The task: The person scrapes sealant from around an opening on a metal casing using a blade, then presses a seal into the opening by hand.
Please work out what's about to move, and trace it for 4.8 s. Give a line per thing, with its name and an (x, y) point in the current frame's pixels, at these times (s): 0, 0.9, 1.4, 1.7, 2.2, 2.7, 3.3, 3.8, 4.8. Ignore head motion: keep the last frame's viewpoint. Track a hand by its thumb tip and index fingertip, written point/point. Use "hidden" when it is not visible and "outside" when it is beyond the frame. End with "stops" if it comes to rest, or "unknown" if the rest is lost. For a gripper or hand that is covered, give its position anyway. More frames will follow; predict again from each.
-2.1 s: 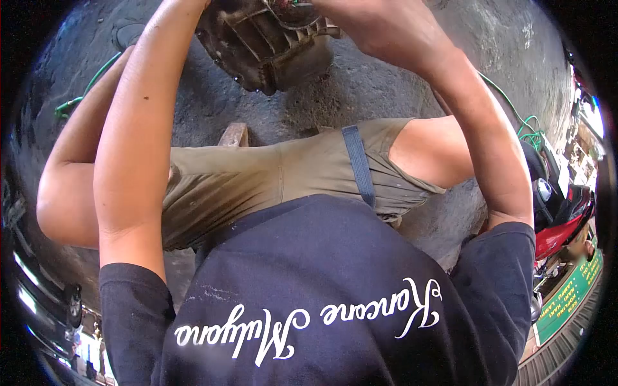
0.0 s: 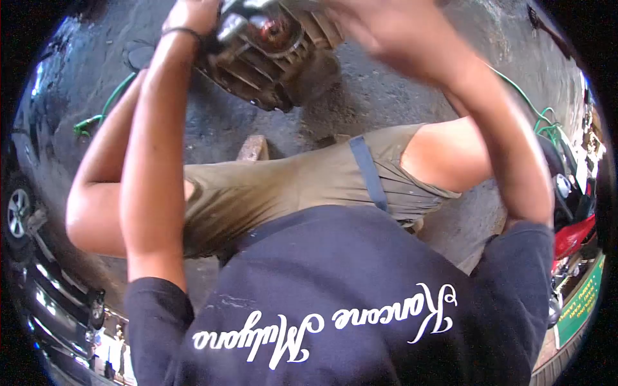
metal oil pan casing: (270, 50) (261, 78) (258, 88) (265, 96) (277, 97) (256, 79) (253, 49) (256, 57) (251, 63)
small metal scraper blade: hidden (294, 85) (312, 97) (321, 107) (341, 108) (315, 83) (273, 58) (248, 51) (246, 39)
left hand: (208, 8)/(208, 1) (204, 51)/(184, 49) (208, 71)/(187, 71) (215, 83)/(202, 87) (219, 75)/(200, 76) (160, 77)/(191, 78) (193, 100)/(212, 75) (198, 100)/(226, 91) (196, 103)/(227, 97)
right hand: (334, 16)/(327, 10) (309, 101)/(308, 94) (316, 106)/(323, 115) (324, 113)/(328, 122) (337, 113)/(334, 127) (317, 91)/(328, 100) (282, 59)/(288, 76) (252, 57)/(267, 68) (246, 50)/(269, 52)

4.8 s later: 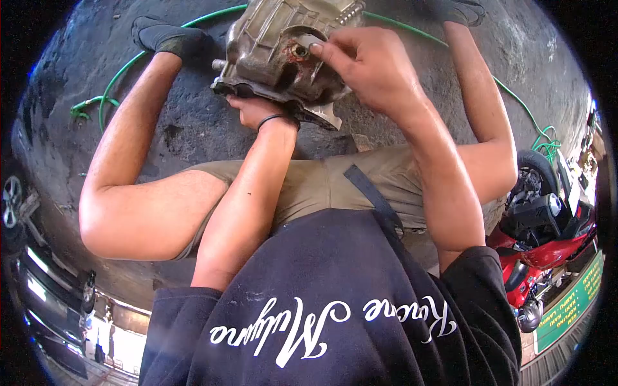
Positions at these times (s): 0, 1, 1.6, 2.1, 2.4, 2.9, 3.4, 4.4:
metal oil pan casing: (285, 56) (284, 55) (286, 54) (288, 53) (288, 52) (289, 52) (292, 49) (300, 48)
small metal scraper blade: (308, 41) (302, 46) (314, 38) (320, 38) (311, 42) (326, 38) (327, 43) (348, 49)
right hand: (311, 56)/(328, 60) (309, 59)/(338, 61) (310, 55)/(337, 60) (327, 42)/(346, 54) (326, 44)/(345, 56) (324, 50)/(345, 61) (332, 54)/(350, 68) (351, 54)/(369, 67)

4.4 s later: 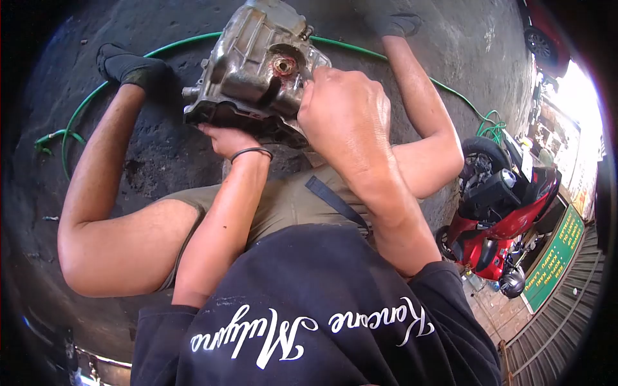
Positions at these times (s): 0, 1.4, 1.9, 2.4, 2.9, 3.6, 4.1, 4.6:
metal oil pan casing: (256, 75) (252, 71) (245, 75) (235, 78) (256, 78) (259, 73) (260, 71) (222, 59)
small metal scraper blade: (305, 73) (304, 48) (283, 46) (297, 51) (312, 57) (297, 74) (287, 83) (286, 13)
left hand: (196, 123)/(222, 119) (185, 113)/(206, 103) (174, 112)/(197, 104) (170, 113)/(194, 105) (201, 120)/(221, 101) (207, 128)/(225, 113) (206, 122)/(224, 110) (135, 62)/(152, 80)
right hand: (309, 77)/(322, 88) (305, 46)/(316, 52) (289, 41)/(309, 44) (277, 43)/(278, 30) (314, 74)/(322, 73) (293, 92)/(302, 94) (285, 98)/(296, 103) (303, 21)/(321, 18)

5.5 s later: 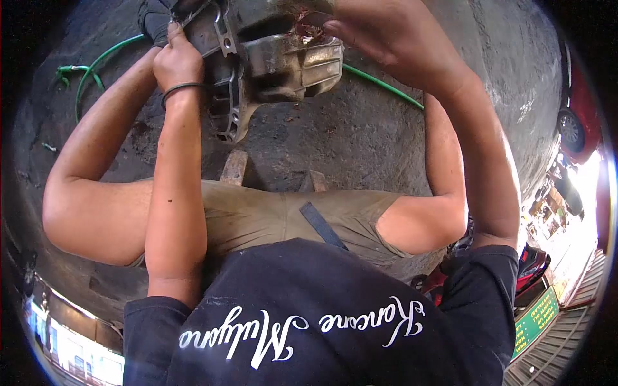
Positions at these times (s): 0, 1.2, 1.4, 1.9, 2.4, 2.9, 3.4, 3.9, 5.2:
small metal scraper blade: (316, 19) (323, 29) (330, 28) (326, 25) (327, 29) (344, 39) (329, 35) (322, 41) hidden
right hand: (338, 26)/(369, 27) (344, 44)/(367, 43) (347, 51)/(367, 46) (354, 43)/(379, 44) (348, 45)/(369, 47) (375, 47)/(387, 40) (364, 47)/(360, 34) (365, 42)/(362, 33) (355, 39)/(362, 33)

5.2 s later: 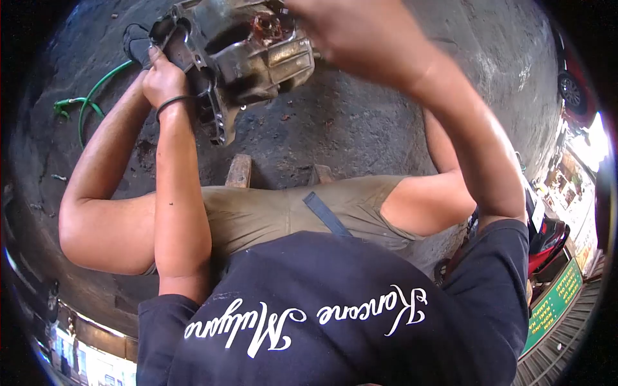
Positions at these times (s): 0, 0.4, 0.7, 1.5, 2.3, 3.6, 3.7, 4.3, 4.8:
metal oil pan casing: (239, 58) (238, 57) (252, 57) (260, 57) (254, 52) (254, 52) (253, 52) (262, 79) (274, 108)
small metal scraper blade: hidden (282, 50) (319, 65) (332, 80) hidden hidden hidden hidden hidden
left hand: (151, 46)/(168, 70) (155, 45)/(171, 67) (165, 34)/(181, 55) (173, 27)/(187, 48) (165, 33)/(181, 48) (167, 30)/(187, 41) (165, 34)/(185, 45) (174, 118)/(194, 115) (263, 99)/(245, 49)
right hand: (313, 26)/(320, 19) (295, 49)/(316, 44) (337, 68)/(358, 68) (366, 92)/(362, 86) (351, 82)/(356, 75) (382, 85)/(390, 76) (358, 90)/(362, 78) (271, 142)/(352, 74) (276, 155)/(312, 80)

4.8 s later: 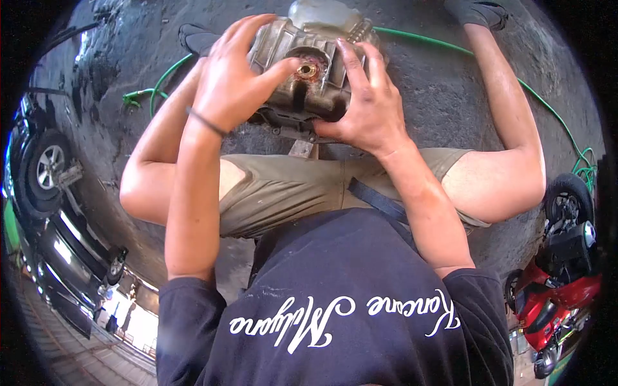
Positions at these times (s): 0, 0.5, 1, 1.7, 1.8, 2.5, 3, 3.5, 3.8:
metal oil pan casing: (307, 69) (319, 71) (307, 72) (316, 81) (309, 85) (306, 89) (312, 87) (302, 82) (306, 80)
left hand: (290, 60)/(267, 23) (296, 47)/(285, 35) (262, 72)/(257, 52) (287, 85)/(292, 66) (280, 84)/(287, 69) (296, 82)/(297, 75) (288, 76)/(289, 69) (186, 43)/(173, 47) (291, 80)/(275, 44)

